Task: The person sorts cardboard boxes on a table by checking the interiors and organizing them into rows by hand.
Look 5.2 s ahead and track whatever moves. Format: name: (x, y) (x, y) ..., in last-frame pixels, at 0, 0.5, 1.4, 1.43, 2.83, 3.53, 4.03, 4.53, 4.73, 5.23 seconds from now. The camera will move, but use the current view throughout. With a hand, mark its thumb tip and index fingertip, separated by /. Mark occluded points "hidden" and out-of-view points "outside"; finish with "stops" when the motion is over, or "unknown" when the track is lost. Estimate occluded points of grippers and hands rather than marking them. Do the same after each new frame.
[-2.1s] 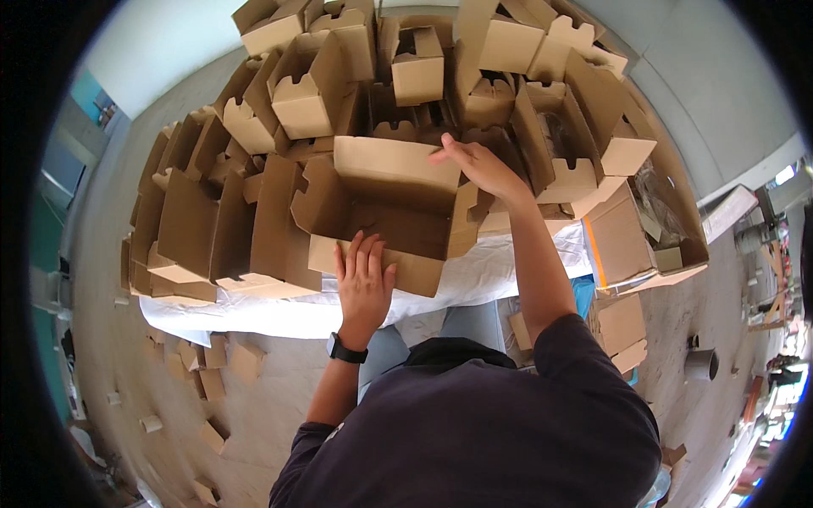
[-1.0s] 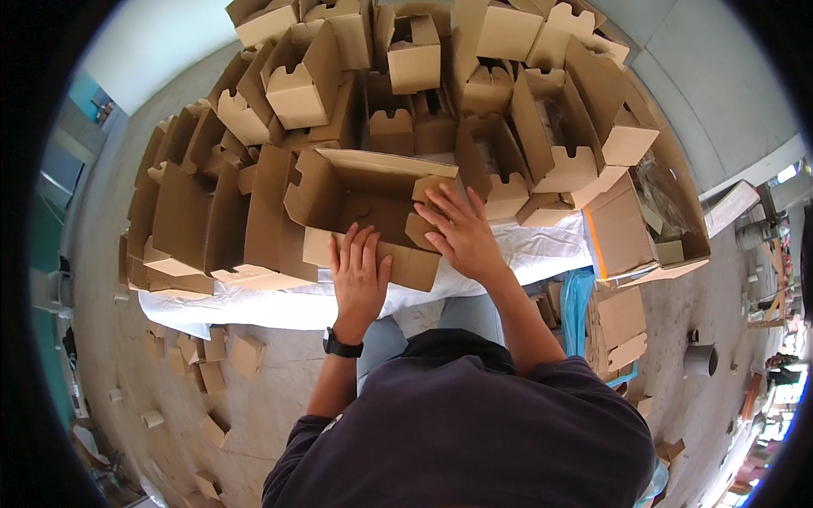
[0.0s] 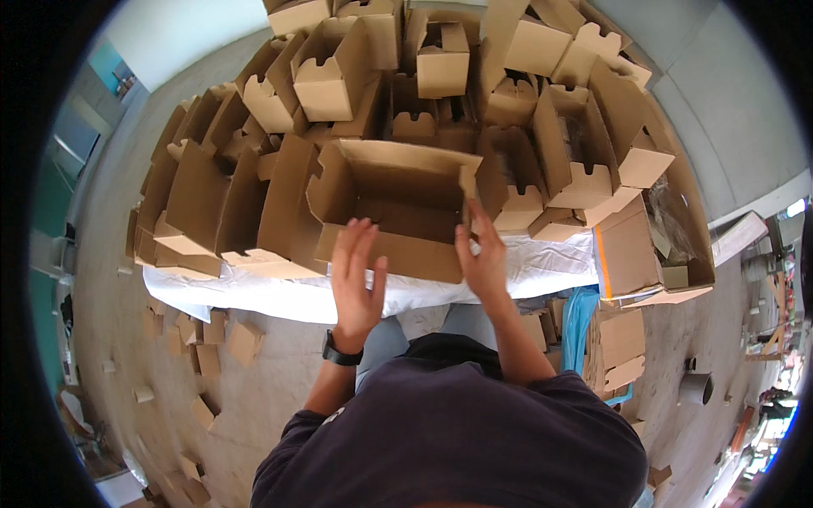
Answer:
large open cardboard box: (396, 207) (410, 227) (401, 231) (401, 230) (390, 206) (393, 219) (403, 215) stops
left hand: (379, 255)/(371, 227) (352, 255)/(329, 222) (334, 252)/(322, 233) (332, 251)/(320, 233) (357, 270)/(360, 248) (403, 292)/(354, 242) stops
right hand: (459, 228)/(472, 208) (490, 231)/(492, 229) (454, 185)/(458, 179) (455, 186)/(459, 180) (448, 283)/(447, 246) (395, 220)/(400, 185) (413, 182)/(428, 129) (411, 160)/(424, 113) (414, 173)/(418, 149) (418, 194)/(423, 181)

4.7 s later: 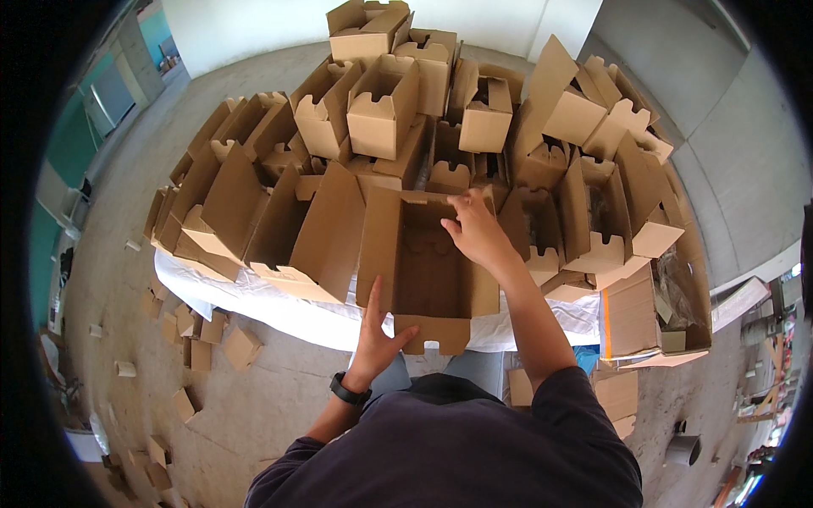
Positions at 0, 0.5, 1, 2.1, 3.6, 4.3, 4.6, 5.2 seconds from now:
left hand: (416, 329)/(379, 278) (414, 327)/(378, 274) (410, 324)/(377, 272) (408, 323)/(375, 275) (407, 325)/(375, 276) (405, 321)/(374, 273) (399, 315)/(372, 270) (406, 327)/(390, 278)
right hand: (445, 221)/(452, 199) (444, 241)/(451, 230) (475, 220)/(468, 209) (497, 270)/(493, 250) (428, 285)/(432, 252) (432, 284)/(433, 252) (431, 288)/(432, 259) (435, 287)/(433, 263)

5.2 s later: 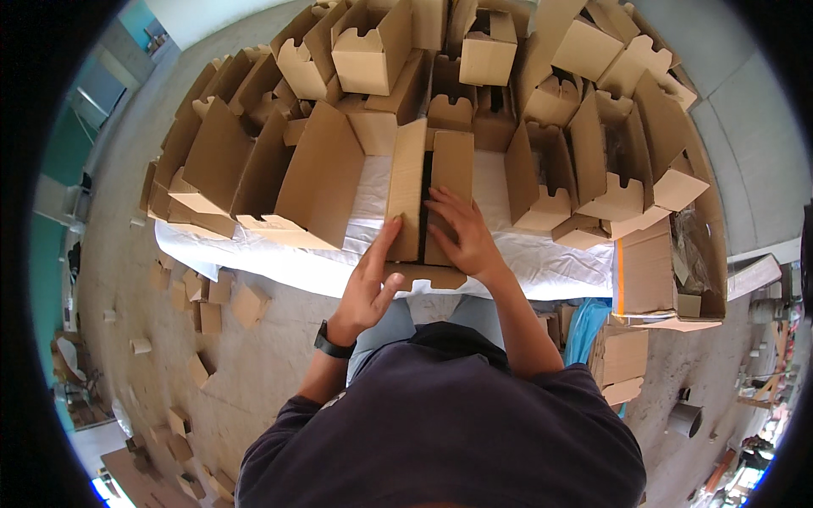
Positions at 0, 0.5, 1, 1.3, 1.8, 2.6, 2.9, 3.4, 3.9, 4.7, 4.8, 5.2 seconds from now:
large open cardboard box: (429, 203) (427, 202) (428, 197) (428, 197) (428, 191) (430, 195) (432, 196) (430, 197) (425, 207) (462, 290) (481, 326) (564, 403)
left hand: (400, 273)/(382, 220) (386, 266)/(390, 220) (397, 269)/(388, 216) (409, 259)/(378, 212) (379, 246)/(375, 215) (424, 232)/(390, 173) (428, 223)/(396, 162) (373, 192)/(370, 184) (384, 180)/(388, 153) (335, 281)/(321, 225) (348, 307)/(343, 230) (514, 405)/(566, 323)
right hand: (435, 229)/(431, 203) (480, 233)/(460, 206) (433, 263)/(448, 221) (433, 250)/(456, 216) (465, 254)/(468, 222) (424, 270)/(423, 250) (425, 270)/(427, 251) (472, 252)/(486, 247) (478, 169)/(482, 153) (494, 295)/(499, 277) (499, 335)/(508, 309) (577, 461)/(593, 450)

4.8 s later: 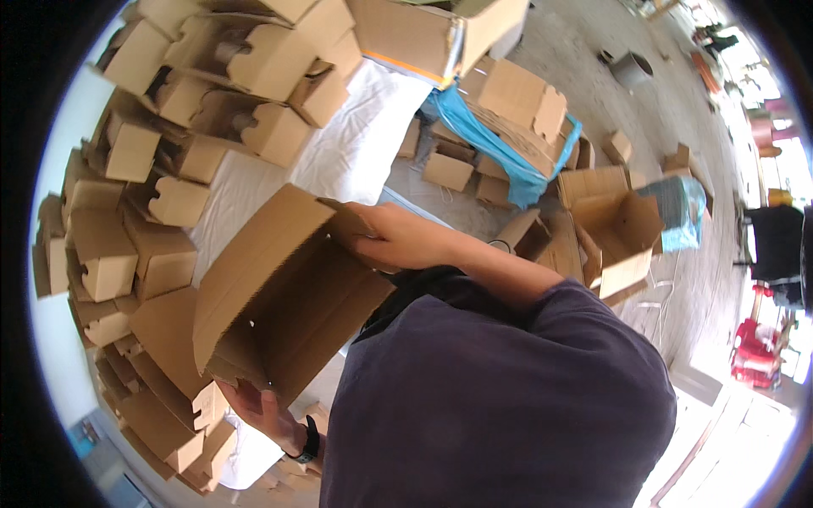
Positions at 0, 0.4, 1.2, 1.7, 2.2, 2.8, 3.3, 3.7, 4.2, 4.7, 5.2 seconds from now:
large open cardboard box: (292, 295) (488, 203) (607, 204) (532, 361) (530, 338) (535, 309) (535, 309) hidden hidden hidden hidden
small narrow cardboard box: (448, 168) (448, 168) (448, 168) (448, 168) (448, 168) (448, 168) (448, 168) (448, 168) (449, 172) (463, 177) (279, 246)
left hand: (266, 386)/(214, 353) (427, 283)/(360, 176) (404, 196)/(407, 167) (428, 222)/(433, 207) (428, 241)/(430, 229) (430, 264)/(434, 250) (367, 229)/(350, 201) (348, 225)/(313, 183) (358, 230)/(320, 187) (378, 217)/(332, 177) (323, 288)/(257, 279)
right hand: (360, 248)/(345, 221) (578, 220)/(578, 195) (621, 286)/(628, 272) (515, 386)/(520, 386) (503, 358)/(504, 358) (503, 345)/(498, 345) (489, 285)/(487, 284) (467, 234)/(467, 231) (452, 196)/(451, 191) (498, 188)/(497, 184) (337, 238)/(320, 243)

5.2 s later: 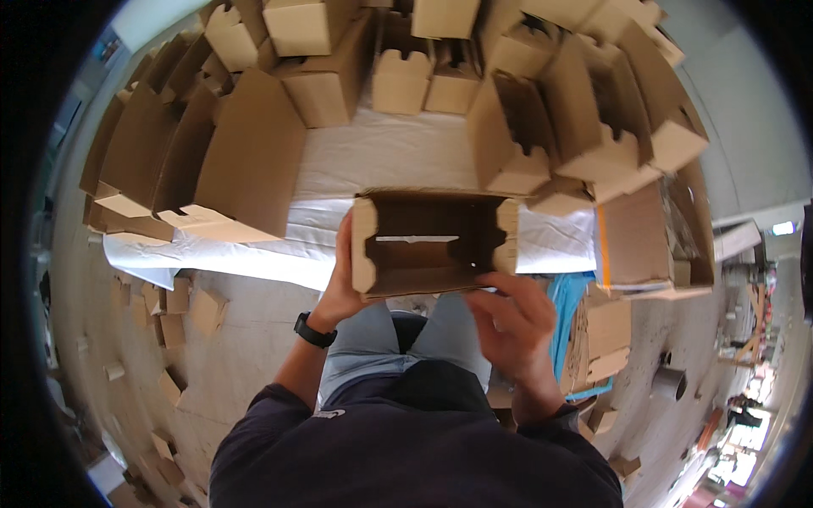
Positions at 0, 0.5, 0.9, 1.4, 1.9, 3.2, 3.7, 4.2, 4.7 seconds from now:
small narrow cardboard box: (434, 243) (398, 230) (403, 216) (380, 210) (412, 214) (385, 220) (397, 225) (395, 233) (386, 241)
left hand: (398, 297)/(360, 215) (359, 254)/(342, 209) (378, 260)/(344, 202) (348, 238)/(370, 230) (351, 258)/(390, 260) (354, 219)/(333, 173) (364, 221)/(339, 178) (314, 213)/(334, 200) (298, 212)/(324, 196)
right hand: (482, 305)/(478, 296) (490, 255)/(498, 222) (430, 257)/(449, 207) (432, 235)/(459, 186) (434, 172)/(471, 166) (437, 208)/(451, 173) (462, 171)/(472, 199) (471, 172)/(478, 204) (419, 241)/(442, 203)

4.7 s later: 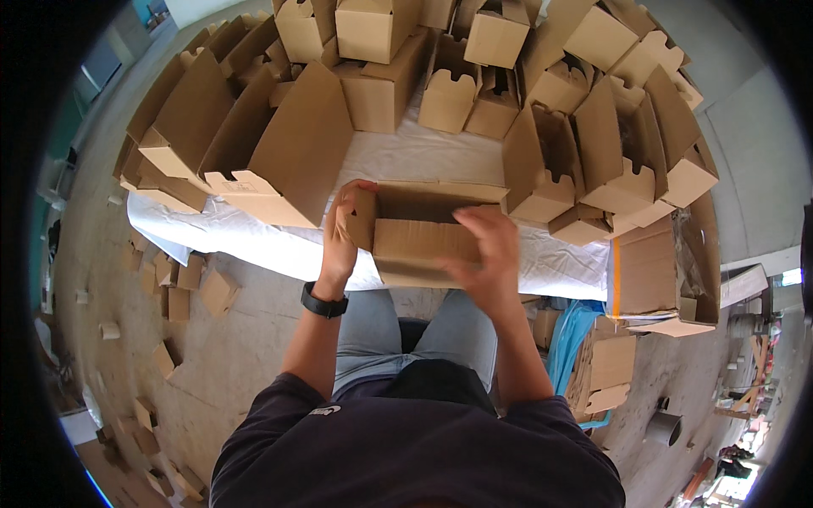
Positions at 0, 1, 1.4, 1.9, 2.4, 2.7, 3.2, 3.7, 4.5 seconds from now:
small narrow cardboard box: (428, 232) (415, 231) (433, 221) (440, 221) (447, 222) (450, 217) (402, 188) (431, 226) (439, 238)
left hand: (345, 198)/(369, 189) (396, 262)/(366, 211) (382, 226)/(383, 186) (415, 259)/(409, 200) (429, 273)/(415, 201) (429, 267)/(416, 197) (349, 240)/(361, 220) (381, 266)/(401, 245) (374, 305)/(393, 304)
right hand: (453, 242)/(479, 209) (464, 244)/(458, 242) (497, 224)/(483, 220) (471, 210)/(469, 189) (474, 166)/(478, 161) (468, 152)/(486, 146) (542, 191)/(539, 171) (522, 246)/(525, 182) (484, 259)/(498, 203)

